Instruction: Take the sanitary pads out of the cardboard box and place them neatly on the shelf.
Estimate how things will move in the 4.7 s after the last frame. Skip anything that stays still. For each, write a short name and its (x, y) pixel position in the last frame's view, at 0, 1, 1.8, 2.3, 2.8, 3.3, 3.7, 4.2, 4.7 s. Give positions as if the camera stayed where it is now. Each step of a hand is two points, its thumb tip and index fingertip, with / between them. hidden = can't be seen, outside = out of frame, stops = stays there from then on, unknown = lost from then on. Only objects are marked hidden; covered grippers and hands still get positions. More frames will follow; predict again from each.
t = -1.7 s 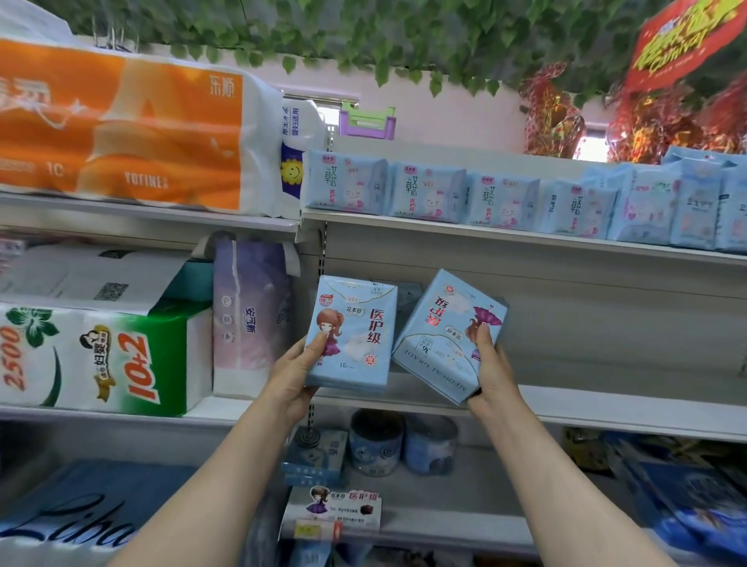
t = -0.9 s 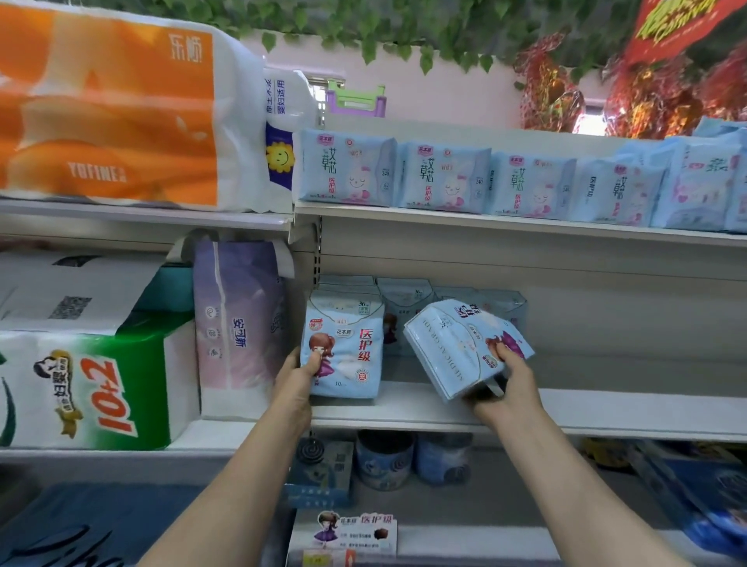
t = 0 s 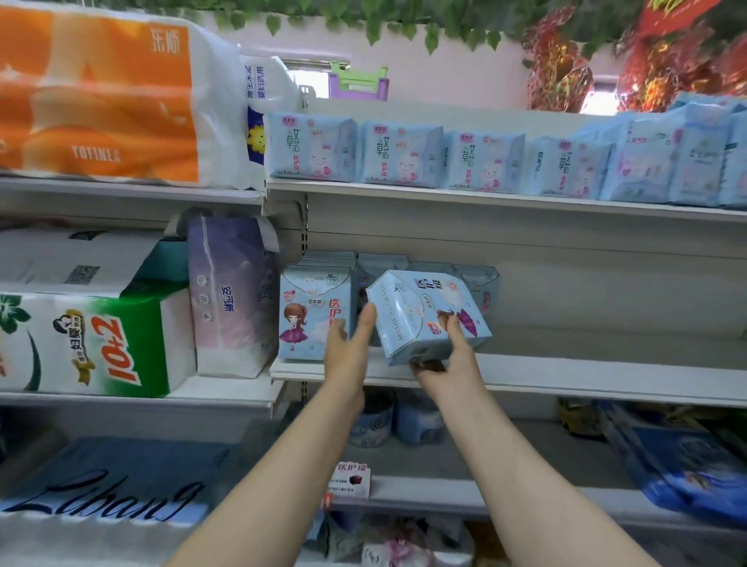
light blue sanitary pad pack with cartoon girl: (427, 314) (524, 391) (452, 329) (405, 316) (400, 319) (390, 316) (390, 313) (388, 310) (387, 307)
left hand: (372, 302)/(347, 316) (505, 350)/(481, 333) (438, 349)/(427, 341) (383, 337)/(375, 316) (368, 327)/(361, 325) (364, 317)/(372, 328) (354, 325)/(367, 321) (361, 317)/(367, 320) (353, 311)/(365, 317)
right hand: (439, 311)/(434, 315) (565, 353)/(526, 369) (482, 323)/(471, 329) (428, 322)/(423, 317) (421, 329)/(420, 316) (412, 325)/(412, 312) (411, 325)/(411, 314) (409, 322)/(407, 318) (406, 318)/(409, 312)

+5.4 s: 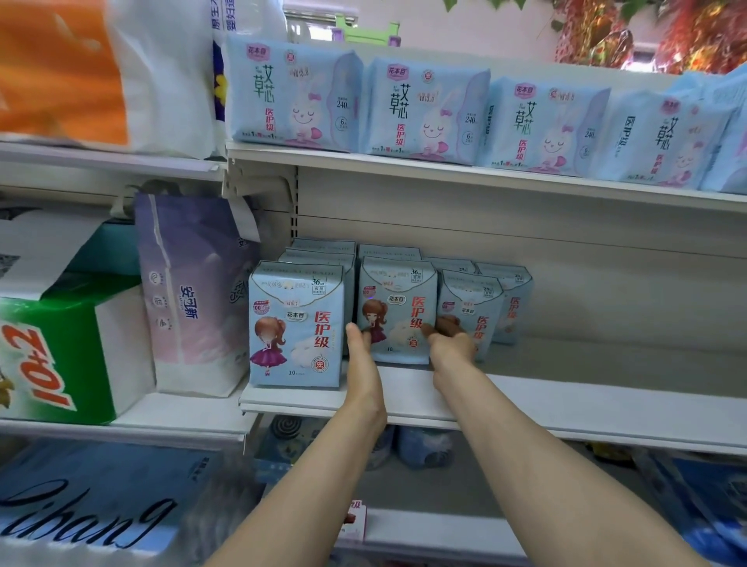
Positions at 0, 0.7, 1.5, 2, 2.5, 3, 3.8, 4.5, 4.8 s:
left hand: (355, 327)/(372, 331) (356, 325)/(372, 333) (374, 487)/(386, 490) outside outside outside outside outside outside
right hand: (420, 327)/(425, 320) (420, 340)/(422, 346) (457, 486)/(457, 489) outside outside outside outside outside outside

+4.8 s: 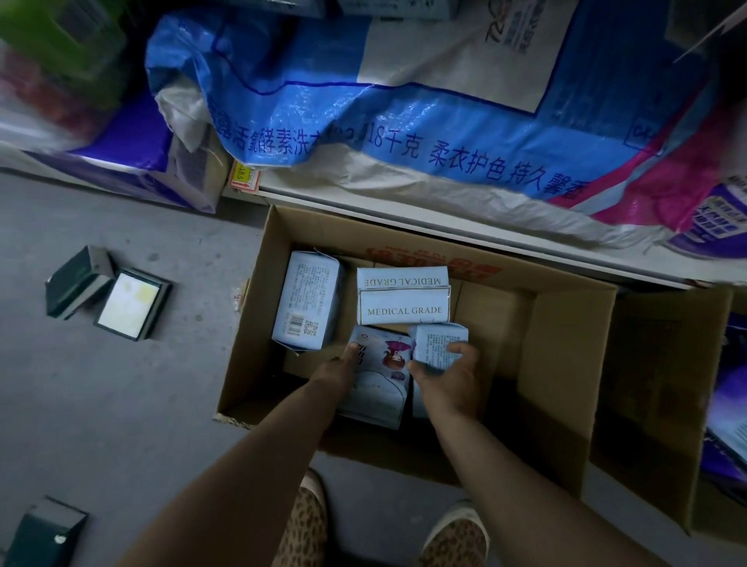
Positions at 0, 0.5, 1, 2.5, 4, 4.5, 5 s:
small light blue sanitary pad pack with cartoon girl: (377, 375) (386, 379) (379, 439) hidden hidden hidden hidden
small light blue sanitary pad pack with cartoon girl: (439, 365) (450, 374) (505, 419) hidden hidden hidden hidden
left hand: (354, 340)/(343, 361) (378, 369)/(375, 376) (380, 442)/(363, 425) unknown
right hand: (413, 364)/(451, 347) (427, 368)/(473, 361) (508, 406)/(563, 391) unknown

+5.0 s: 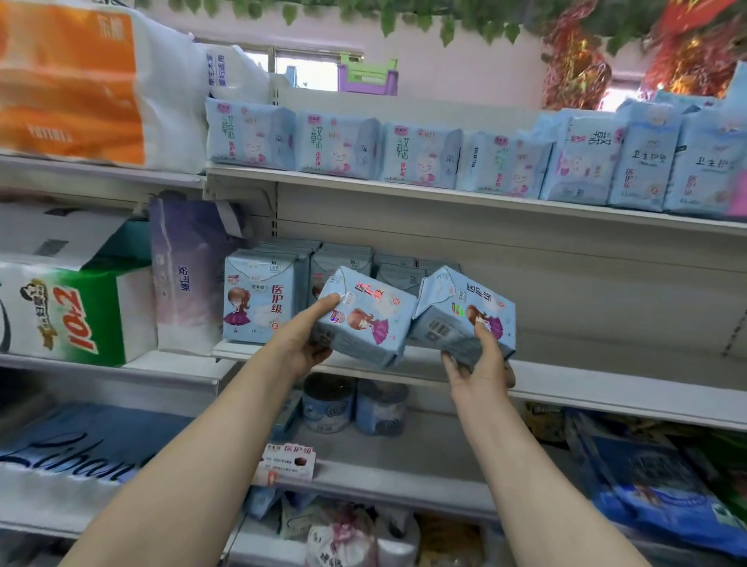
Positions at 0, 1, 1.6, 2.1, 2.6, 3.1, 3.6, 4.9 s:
small light blue sanitary pad pack with cartoon girl: (364, 316) (351, 324) (357, 322) (360, 326) (365, 319) (395, 300) (406, 304) (394, 313)
small light blue sanitary pad pack with cartoon girl: (465, 316) (425, 310) (428, 321) (425, 336) (426, 336) (457, 311) (465, 315) (447, 306)
left hand: (343, 302)/(333, 317) (331, 284)/(321, 309) (347, 307)/(340, 308) (361, 325)/(358, 311) (364, 326)/(354, 300) (392, 311)/(380, 301) (403, 322)/(393, 307) (388, 329)/(373, 314)
right hand: (471, 322)/(486, 347) (417, 327)/(448, 325) (416, 334)/(445, 344) (426, 341)/(445, 352) (430, 353)/(436, 348) (459, 337)/(463, 325) (465, 336)/(478, 322) (444, 335)/(452, 327)

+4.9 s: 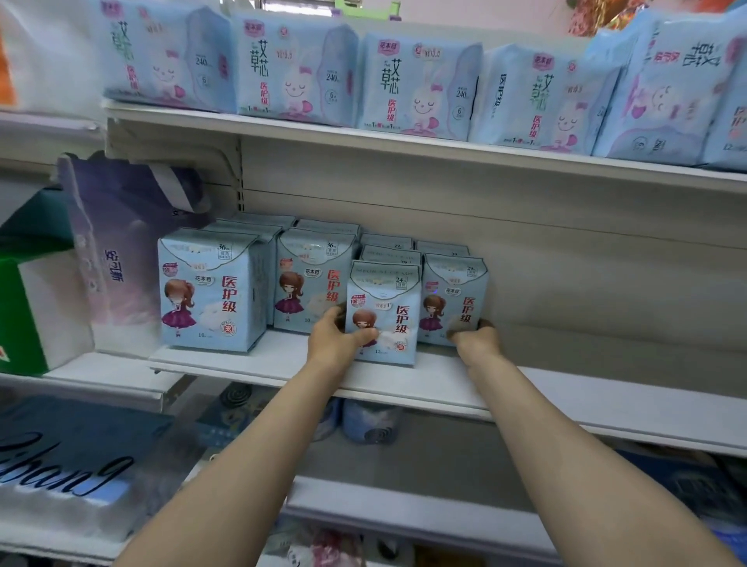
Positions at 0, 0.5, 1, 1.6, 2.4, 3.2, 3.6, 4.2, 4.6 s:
left hand: (376, 332)/(357, 311) (367, 340)/(346, 323) (344, 361)/(327, 353) (313, 524)/(308, 532) outside outside outside outside outside
right hand: (447, 335)/(457, 324) (445, 347)/(460, 341) (393, 391)/(408, 373) (352, 543)/(355, 525) outside outside outside outside outside

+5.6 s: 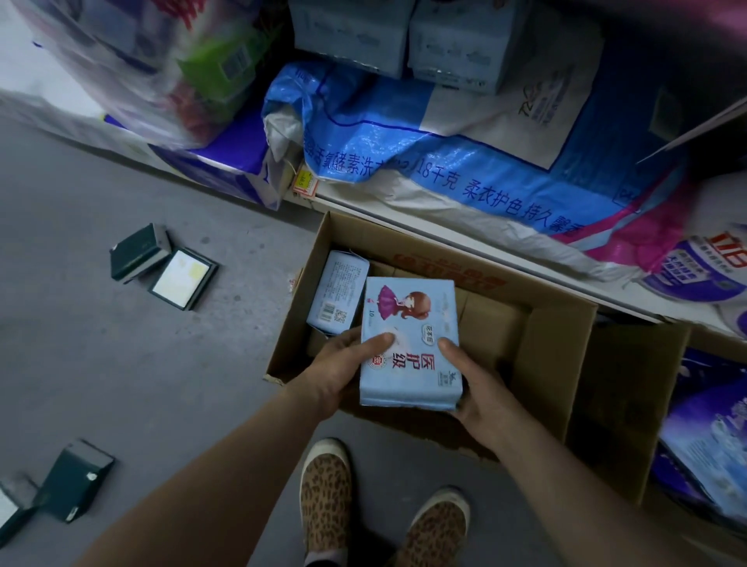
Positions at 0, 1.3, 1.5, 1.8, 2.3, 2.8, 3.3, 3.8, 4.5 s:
light blue sanitary pad pack with cartoon girl: (410, 341) (455, 345) (458, 348) (463, 348) (514, 354) hidden hidden hidden hidden
small light blue sanitary pad pack with cartoon girl: (338, 292) (346, 287) (350, 293) (365, 308) (371, 308) hidden hidden hidden hidden
left hand: (392, 342)/(390, 338) (366, 328)/(322, 299) (362, 335)/(322, 304) (380, 340)/(331, 315) (363, 323)/(328, 327) unknown
right hand: (435, 346)/(424, 346) (473, 349)/(463, 347) (477, 352)/(468, 349) (484, 353)/(474, 352) (544, 359)/(532, 364) unknown

